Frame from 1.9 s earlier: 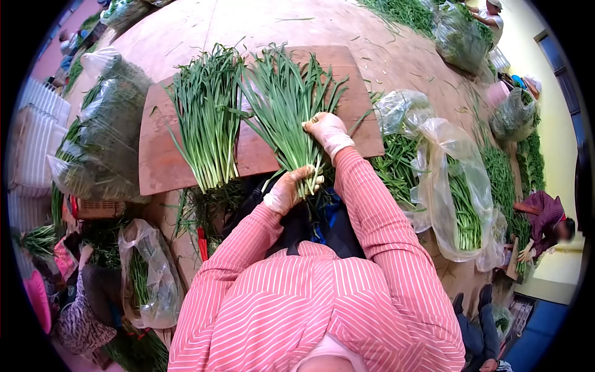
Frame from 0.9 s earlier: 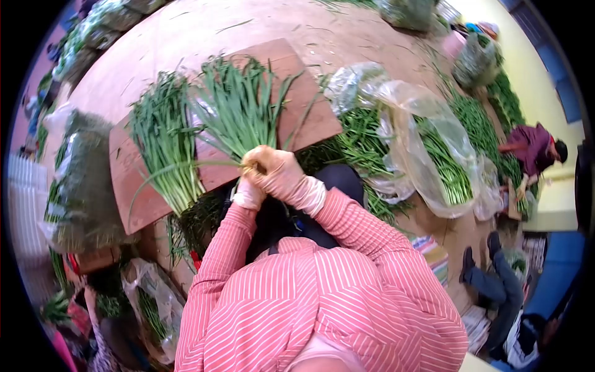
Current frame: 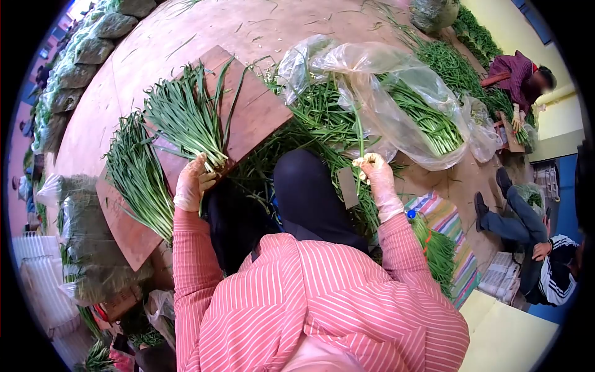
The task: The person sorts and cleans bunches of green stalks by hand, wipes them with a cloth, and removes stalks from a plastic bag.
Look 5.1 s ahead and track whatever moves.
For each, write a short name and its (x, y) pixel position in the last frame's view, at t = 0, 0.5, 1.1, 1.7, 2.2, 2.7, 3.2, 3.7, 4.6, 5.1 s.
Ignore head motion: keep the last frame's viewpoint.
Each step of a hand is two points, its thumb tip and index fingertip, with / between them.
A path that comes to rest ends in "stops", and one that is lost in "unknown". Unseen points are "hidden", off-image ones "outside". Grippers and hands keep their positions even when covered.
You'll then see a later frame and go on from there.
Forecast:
single thin green stalk: (359, 126) (245, 151) (166, 241) (158, 291) hidden hidden hidden hidden hidden hidden
small bunch of green stalks: hidden hidden hidden hidden hidden (185, 181) (165, 199) (164, 192) (172, 180) (183, 189)
left hand: (199, 155)/(205, 157) (243, 174)/(264, 168) (150, 248)/(164, 238) (147, 293)/(151, 284) (170, 256)/(171, 253) (196, 211)/(209, 203) (180, 213)/(190, 203) (175, 206)/(183, 195) (187, 197)/(199, 184) (204, 192)/(216, 182)
right hand: (360, 161)/(361, 160) (303, 205)/(307, 197) (222, 255)/(222, 248) (205, 232)/(205, 225) (204, 179)/(215, 166) (214, 212)/(226, 224) (236, 211)/(243, 217) (237, 143)/(249, 134) (241, 127)/(247, 124) (229, 205)/(230, 195)

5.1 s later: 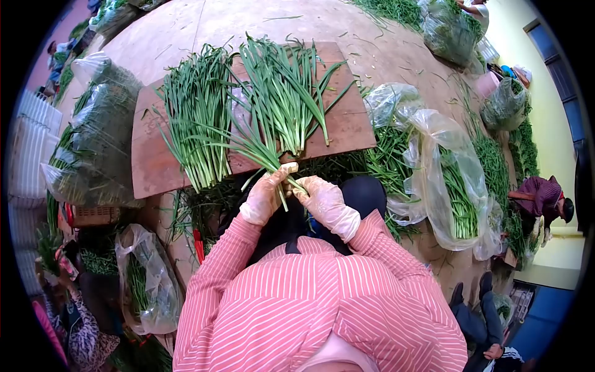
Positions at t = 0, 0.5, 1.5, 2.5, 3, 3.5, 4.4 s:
small bunch of green stalks: (258, 153) (241, 138) (251, 143) (228, 115) (244, 125) (165, 113) hidden
left hand: (282, 169)/(294, 166) (265, 164)/(279, 159) (275, 161)/(291, 159) (254, 114)/(265, 113) (271, 141)/(270, 140) (182, 135)/(182, 132) (276, 161)/(265, 143)
right hand: (295, 193)/(299, 185) (317, 136)/(327, 132) (270, 185)/(285, 196) (290, 162)/(297, 154) (281, 192)/(290, 191) (311, 171)/(317, 177) (308, 173)/(312, 174)

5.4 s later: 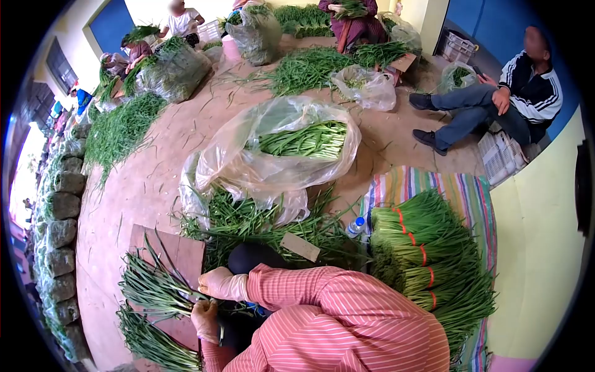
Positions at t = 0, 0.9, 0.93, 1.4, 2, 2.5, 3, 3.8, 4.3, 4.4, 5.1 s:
large bunch of green stalks: (160, 288) (160, 288) (160, 288) (160, 288) (157, 281) (155, 281) (154, 279) (162, 303) (183, 281) (176, 278) (124, 304)
left hand: (214, 301)/(211, 306) (152, 318)/(151, 330) (152, 316)/(152, 331) (166, 283)/(160, 306) (175, 272)/(164, 293) (169, 279)/(154, 298) (177, 285)/(151, 301) (173, 313)/(178, 304) (206, 318)/(205, 302) (203, 315)/(191, 294) (146, 308)/(147, 297)
right hand: (200, 290)/(206, 286) (199, 281)/(202, 275) stops

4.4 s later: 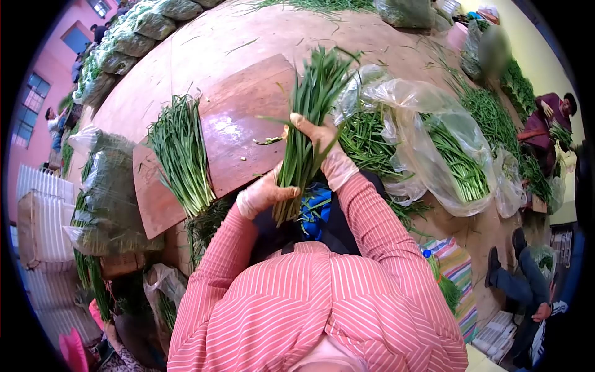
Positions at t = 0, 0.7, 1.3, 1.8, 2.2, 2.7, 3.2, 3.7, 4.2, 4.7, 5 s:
large bunch of green stalks: (305, 135) (243, 81) (470, 149) (491, 163) (494, 166) (482, 159) (476, 155) (422, 121) (280, 92) (266, 121) (292, 153)
left hand: (302, 192)/(304, 162) (225, 121)/(237, 114) (232, 139)/(217, 130) (263, 131)/(252, 122) (324, 168)/(326, 153) (251, 133)/(247, 128) (336, 135)/(327, 107) (296, 130)/(289, 109) (239, 109)/(241, 108) (236, 100)/(235, 78) (223, 105)/(234, 93)
right hand: (296, 115)/(293, 120) (232, 122)/(239, 101) (406, 111)/(402, 106) (433, 120)/(425, 112) (438, 121)/(430, 115) (429, 119)/(420, 112) (394, 113)/(386, 108) (296, 122)/(298, 103) (226, 116)/(241, 66) (378, 127)/(381, 98) (415, 161)/(417, 140)

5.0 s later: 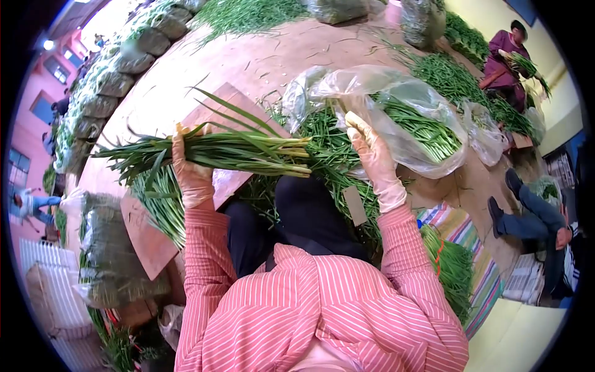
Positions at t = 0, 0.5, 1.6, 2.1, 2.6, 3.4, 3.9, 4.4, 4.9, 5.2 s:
large bunch of green stalks: (212, 153) (234, 166) (234, 144) (237, 149) (237, 150) (246, 141) (246, 130) (256, 128) (270, 122) (286, 123)
left hand: (174, 138)/(180, 126) (204, 144)/(209, 132) (204, 128)/(213, 116) (198, 132)/(205, 125) (194, 135)/(202, 125) (200, 120)/(209, 123) (192, 111)/(201, 112) (206, 105)/(216, 107) (248, 110)/(231, 97) (245, 96)/(252, 103)
right hand: (348, 131)/(348, 114) (298, 139)/(287, 148) (329, 157)/(325, 158) (361, 143)/(359, 146) (317, 157)/(308, 157) (329, 148)/(324, 149) (371, 169)/(371, 157) (358, 151)/(351, 149) (345, 155)/(335, 150) (351, 156)/(347, 154)

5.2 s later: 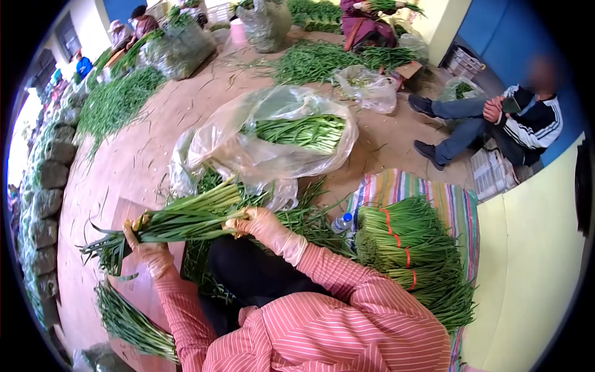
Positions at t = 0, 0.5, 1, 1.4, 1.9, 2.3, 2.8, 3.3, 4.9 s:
large bunch of green stalks: (167, 225) (177, 211) (175, 212) (198, 213) (191, 218) (178, 202) (157, 239) (157, 237) (138, 279)
left hand: (124, 225)/(133, 227) (134, 207)/(142, 202) (142, 201)/(149, 197) (166, 198)/(174, 193) (173, 210)/(187, 196) (200, 255)/(206, 207) (150, 231)/(153, 210) (136, 233)/(137, 221) (119, 273)/(113, 277)
right hand: (230, 223)/(227, 221) (288, 200)/(279, 199) (295, 200)/(302, 208) (246, 245)/(255, 183) (236, 232)/(231, 187) (225, 245)/(222, 226) (216, 242)/(214, 231) (227, 205)/(225, 199) (292, 184)/(300, 156)

